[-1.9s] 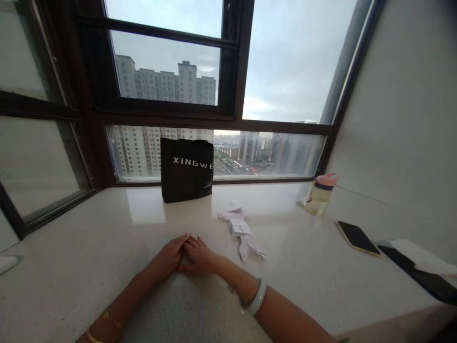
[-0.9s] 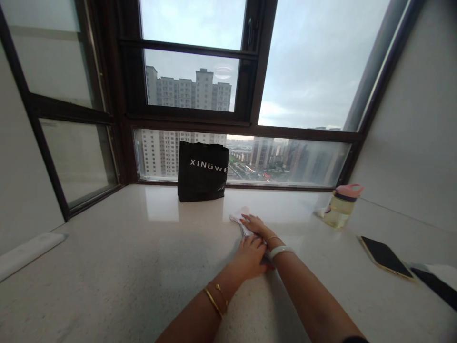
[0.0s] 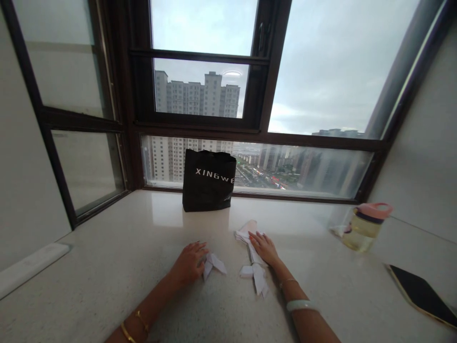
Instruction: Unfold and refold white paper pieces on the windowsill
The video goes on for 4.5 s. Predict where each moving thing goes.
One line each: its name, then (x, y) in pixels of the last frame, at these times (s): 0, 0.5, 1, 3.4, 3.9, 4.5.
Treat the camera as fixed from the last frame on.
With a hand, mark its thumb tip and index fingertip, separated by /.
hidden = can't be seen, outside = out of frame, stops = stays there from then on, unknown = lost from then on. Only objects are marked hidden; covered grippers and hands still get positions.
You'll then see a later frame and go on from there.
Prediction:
pile of folded white paper pieces: (250, 259) (237, 264) (227, 272) hidden hidden (218, 263)
left hand: (204, 264)/(210, 253) (204, 259)/(205, 244) (207, 262)/(206, 244) unknown
right hand: (252, 240)/(250, 233) (234, 247)/(238, 241) (231, 247)/(230, 241) unknown

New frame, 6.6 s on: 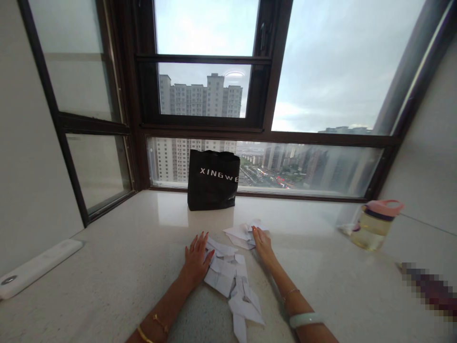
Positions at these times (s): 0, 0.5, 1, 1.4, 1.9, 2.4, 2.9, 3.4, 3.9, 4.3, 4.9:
left hand: (210, 252)/(207, 235) (214, 254)/(212, 238) (207, 252)/(205, 240) (205, 251)/(204, 239) (204, 253)/(205, 244) (192, 245)/(194, 237) (195, 249)/(198, 243) (198, 249)/(201, 242) (201, 249)/(205, 245) (195, 245)/(198, 241) (196, 244)/(199, 238)
right hand: (255, 231)/(250, 229) (241, 240)/(239, 237) (243, 243)/(239, 239) (243, 242)/(243, 235) (242, 245)/(240, 240) (245, 239)/(244, 236) (246, 234)/(250, 227) (246, 233)/(249, 229) (244, 236)/(242, 234) (243, 244)/(243, 235) (240, 240)/(239, 238)

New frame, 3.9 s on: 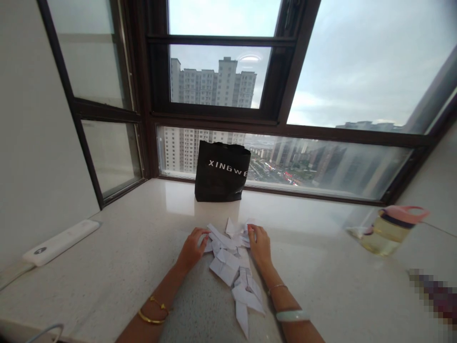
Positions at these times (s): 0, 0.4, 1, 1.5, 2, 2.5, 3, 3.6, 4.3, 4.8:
pile of folded white paper pieces: (232, 262) (231, 260) (232, 260) (231, 262) (231, 253) (225, 251) (214, 245) (213, 238) (212, 237) (204, 240)
left hand: (208, 239)/(211, 235) (202, 234)/(205, 231) (203, 234)/(206, 229) (211, 245)/(214, 245) (255, 314)/(248, 262) (243, 286)/(237, 255) (224, 274)/(221, 247) (207, 246)/(204, 232) (204, 246)/(203, 233) (234, 243)/(232, 231)
right hand: (250, 229)/(247, 227) (248, 237)/(249, 228) (245, 233)/(244, 231) (243, 237)/(246, 233) (245, 238)/(245, 231) (246, 233)/(245, 231) (243, 236)/(240, 232) (237, 238)/(234, 234) (235, 239)/(234, 234) (240, 234)/(239, 225)

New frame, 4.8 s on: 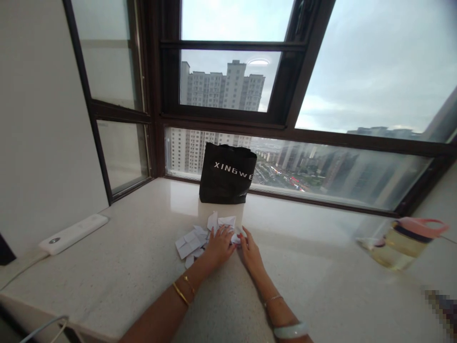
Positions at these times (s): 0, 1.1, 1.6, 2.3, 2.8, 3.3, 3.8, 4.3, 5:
pile of folded white paper pieces: (207, 240) (190, 240) (216, 244) (225, 232) (220, 245) (222, 242) (220, 252) (218, 254) (215, 238)
left hand: (236, 245)/(235, 233) (212, 239)/(212, 227) (219, 251)/(219, 237) (215, 227)/(212, 211) (214, 243)/(214, 234) unknown
right hand: (243, 237)/(242, 228) (240, 239)/(238, 234) (239, 236)/(234, 240) (241, 223)/(239, 218) (225, 234)/(225, 231) (239, 226)/(240, 223) (220, 233)/(217, 230) (247, 228)/(247, 222) (243, 239)/(244, 231)

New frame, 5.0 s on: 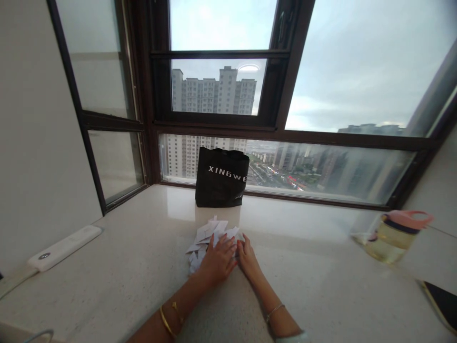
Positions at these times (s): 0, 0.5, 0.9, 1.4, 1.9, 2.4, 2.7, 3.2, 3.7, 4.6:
pile of folded white paper pieces: (211, 243) (189, 239) (170, 242) (166, 243) (160, 247) (156, 246) stops
left hand: (236, 264)/(239, 247) (205, 251)/(210, 242) (196, 241)/(201, 231) (202, 237)/(202, 231) (219, 241)/(219, 232) (202, 235)/(198, 225) (208, 251)/(207, 237) (208, 253)/(207, 242) unknown
right hand: (240, 242)/(241, 235) (239, 245)/(239, 237) (237, 246)/(236, 239) (238, 246)/(236, 239) (237, 247)/(236, 241) (236, 246)/(235, 242) (230, 253)/(229, 245) (230, 257)/(228, 246) stops

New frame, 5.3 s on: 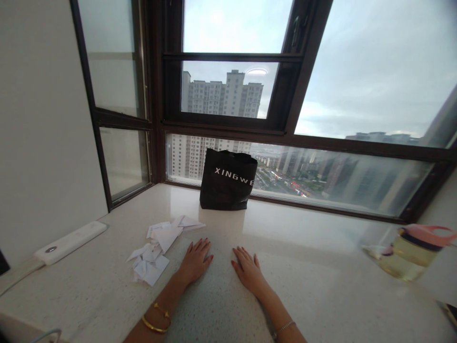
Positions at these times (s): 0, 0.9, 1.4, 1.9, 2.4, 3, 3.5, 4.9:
pile of folded white paper pieces: (158, 248) (158, 248) (158, 248) (158, 248) (158, 248) (159, 246) (187, 254) (195, 243)

